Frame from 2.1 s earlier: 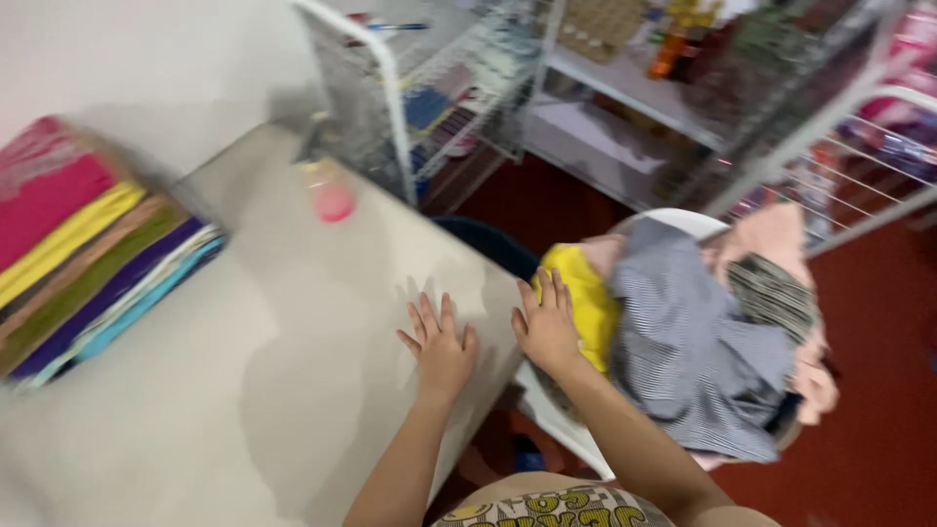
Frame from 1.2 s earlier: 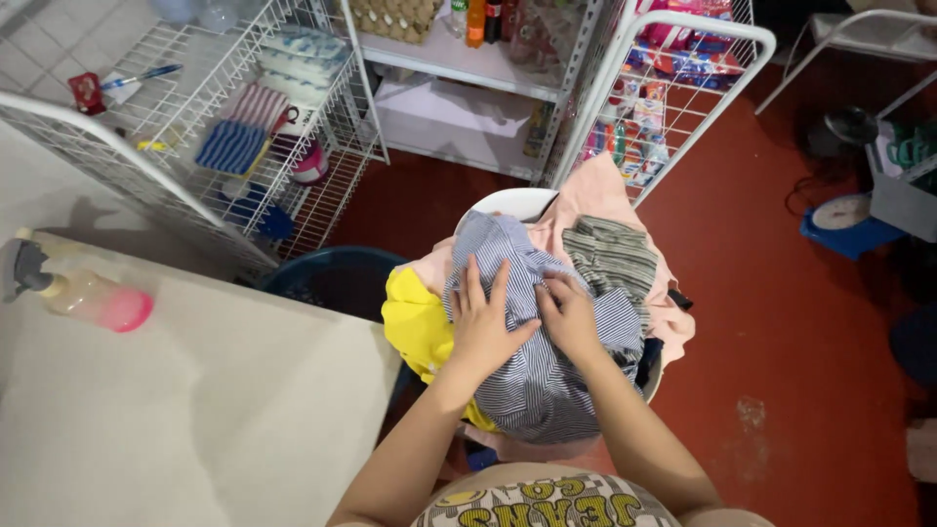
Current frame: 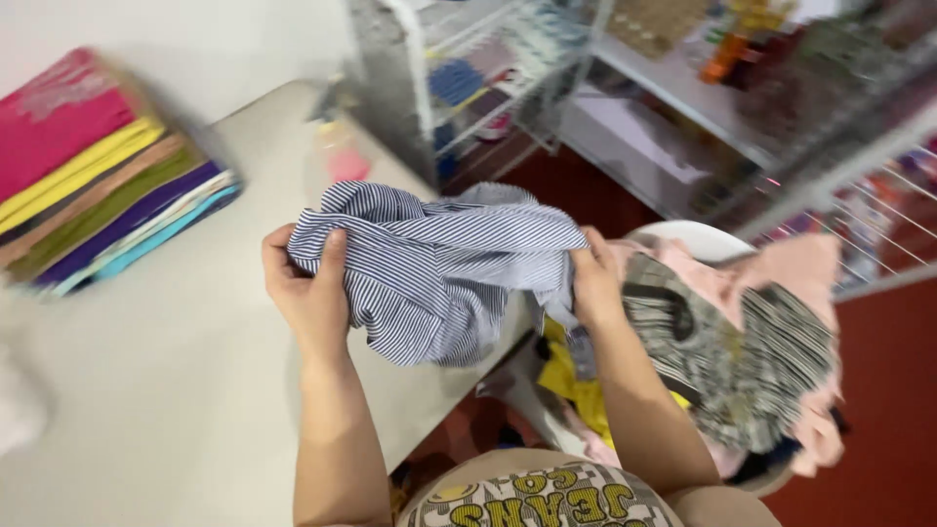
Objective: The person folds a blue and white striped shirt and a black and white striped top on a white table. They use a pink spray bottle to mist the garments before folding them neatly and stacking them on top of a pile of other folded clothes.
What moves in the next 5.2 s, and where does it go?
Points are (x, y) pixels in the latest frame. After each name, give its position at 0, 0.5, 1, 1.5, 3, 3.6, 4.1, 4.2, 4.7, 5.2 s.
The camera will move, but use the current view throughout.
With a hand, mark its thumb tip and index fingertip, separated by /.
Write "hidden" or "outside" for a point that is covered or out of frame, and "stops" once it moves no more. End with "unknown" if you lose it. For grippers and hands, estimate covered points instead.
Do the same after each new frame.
blue and white striped shirt: (436, 266) (308, 318) (346, 302) (320, 326) (223, 378) (296, 330) (303, 324) (323, 321) (380, 287) (369, 303)
left hand: (336, 233)/(302, 230) (165, 345)/(105, 345) (354, 368)/(325, 340) (320, 370)/(276, 348) (334, 344)/(296, 309) (283, 349)/(272, 317) (323, 319)/(306, 280) (290, 329)/(265, 318) (305, 324)/(292, 312) (374, 373)/(378, 308)
right hand: (568, 238)/(562, 235) (448, 238)/(455, 208) (382, 328)/(386, 313) (356, 299)/(356, 284) (306, 260)/(295, 256) (361, 263)/(368, 230) (389, 222)/(359, 174) (433, 234)/(397, 178) (531, 108)/(527, 101) unknown

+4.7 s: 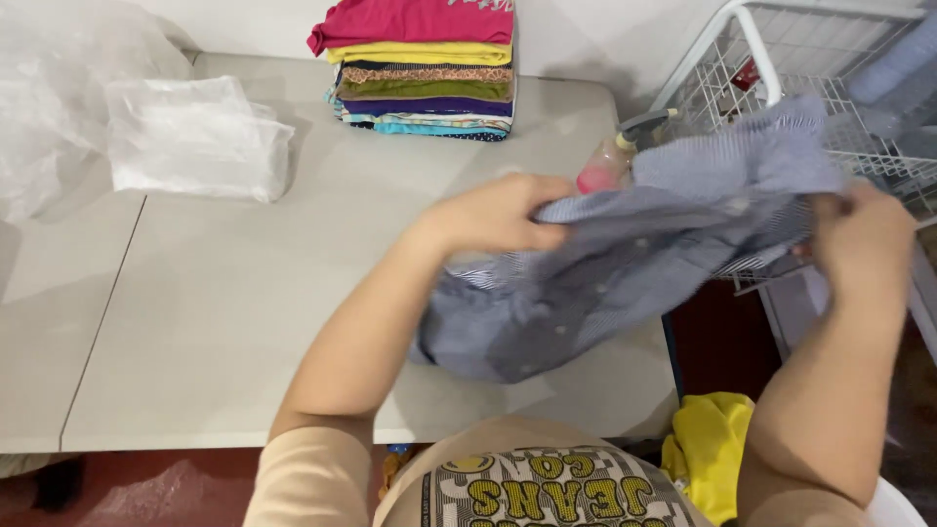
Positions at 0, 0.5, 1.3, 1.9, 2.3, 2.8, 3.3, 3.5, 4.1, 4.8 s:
blue and white striped shirt: (615, 256) (742, 246) (514, 287) (507, 281) (477, 276) (471, 281) (471, 281) (471, 281) (469, 275) (480, 267)
pink spray bottle: (612, 158) (612, 158) (612, 158) (612, 158) (612, 158) (624, 150) (612, 174) (552, 234) (513, 297) (623, 320)
left hand: (562, 238)/(557, 223) (645, 303)/(679, 262) (375, 327)/(355, 300) (448, 263)/(433, 234) (388, 250)/(364, 225) (380, 251)/(355, 227) (397, 253)/(370, 230) (423, 235)/(421, 214) (394, 177)/(399, 165) (420, 277)/(413, 246)

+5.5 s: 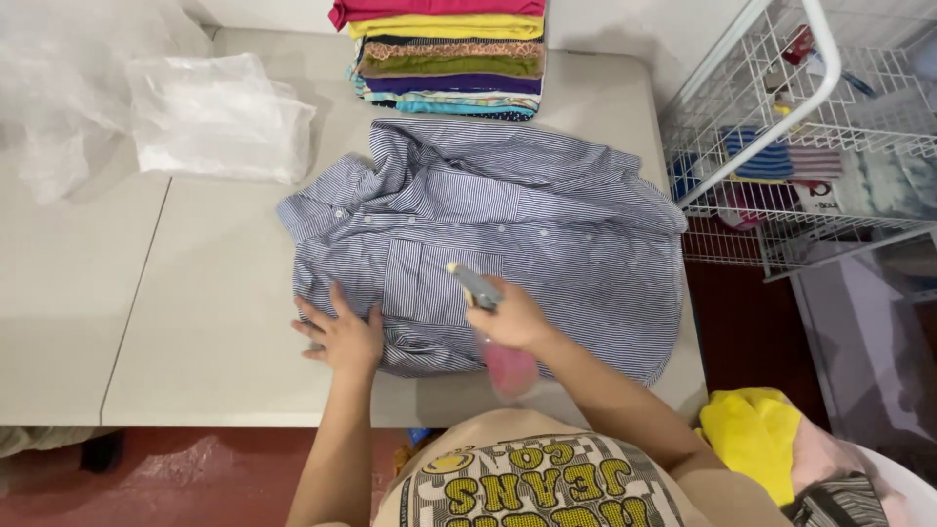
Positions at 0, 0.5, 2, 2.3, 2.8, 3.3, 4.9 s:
blue and white striped shirt: (490, 252) (490, 252) (490, 252) (490, 252) (490, 252) (498, 246) outside
pink spray bottle: (502, 340) (558, 378) (665, 255) (676, 136) (656, 102) (646, 109) (646, 109)
left hand: (377, 313)/(334, 290) (377, 314)/(342, 283) (396, 305)/(354, 273) (392, 284)/(351, 253) (379, 224)/(349, 189) (412, 191)/(384, 194) outside
right hand: (467, 320)/(471, 304) (516, 361)/(526, 340) (655, 221)/(669, 221) (688, 109)/(736, 95) (645, 79)/(701, 70) (609, 199)/(632, 190) outside

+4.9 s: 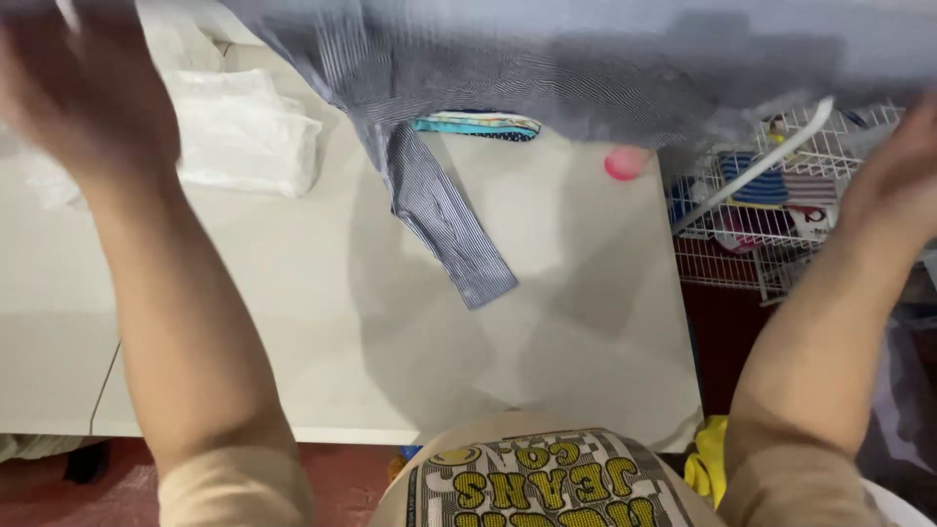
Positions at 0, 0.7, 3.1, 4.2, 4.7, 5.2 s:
blue and white striped shirt: (490, 59) (481, 281) (517, 245) (485, 296) stops
left hand: (16, 69)/outside (313, 323)/(302, 316) (163, 259)/(173, 255) (475, 227)/(470, 205) (455, 195)/(451, 188) (455, 187)/(452, 184)
right hand: outside (654, 316)/(659, 323) unknown

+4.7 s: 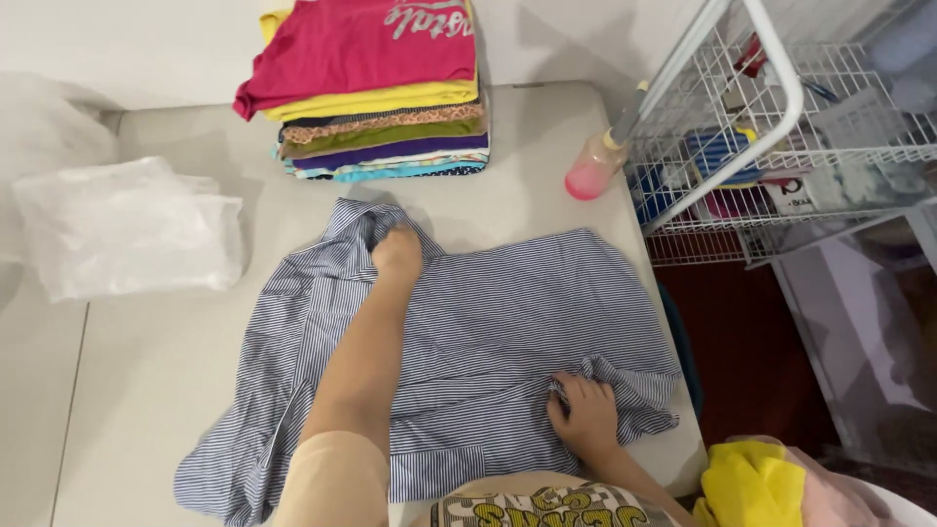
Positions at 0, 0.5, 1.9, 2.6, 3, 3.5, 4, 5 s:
blue and white striped shirt: (454, 351) (450, 351) (441, 333) (438, 341) (431, 352) (408, 353) (414, 362) (414, 362)
pink spray bottle: (599, 160) (599, 160) (599, 160) (599, 160) (615, 160) (538, 228) (442, 421) (462, 375)
left hand: (403, 247)/(399, 237) (402, 238)/(398, 233) (350, 293)/(324, 265) (355, 347)/(355, 331) (333, 446)/(325, 482) (367, 456)/(323, 435) (367, 468)/(340, 465) (370, 427)/(330, 400)
right hand: (552, 397)/(555, 378) (555, 393)/(556, 375) (564, 288)/(585, 256) (604, 147)/(698, 120) (630, 129)/(661, 123) (532, 185)/(556, 150) (388, 417)/(398, 406) (419, 344)/(425, 337)

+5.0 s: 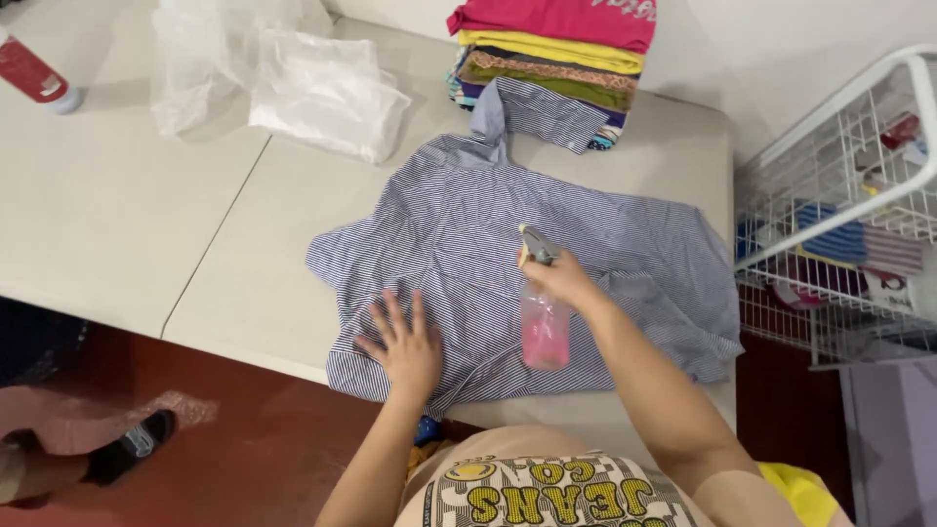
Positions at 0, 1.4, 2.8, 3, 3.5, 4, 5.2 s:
blue and white striped shirt: (512, 275) (514, 284) (532, 283) (532, 283) (532, 283) (529, 281) (530, 321)
pink spray bottle: (543, 307) (702, 380) (734, 195) (730, 183) (720, 164) (721, 173) (721, 173)
left hand: (442, 328)/(418, 292) (580, 423)/(591, 414) (534, 378)/(526, 374) (509, 343)/(510, 334) (448, 253)/(450, 248) (422, 179)/(419, 160) (404, 174)/(407, 170)
right hand: (518, 265)/(524, 263) (677, 329)/(682, 321) (754, 156)/(784, 154) (741, 138)/(776, 135) (736, 119)/(767, 115) (672, 224)/(707, 202) (699, 274)/(706, 269)

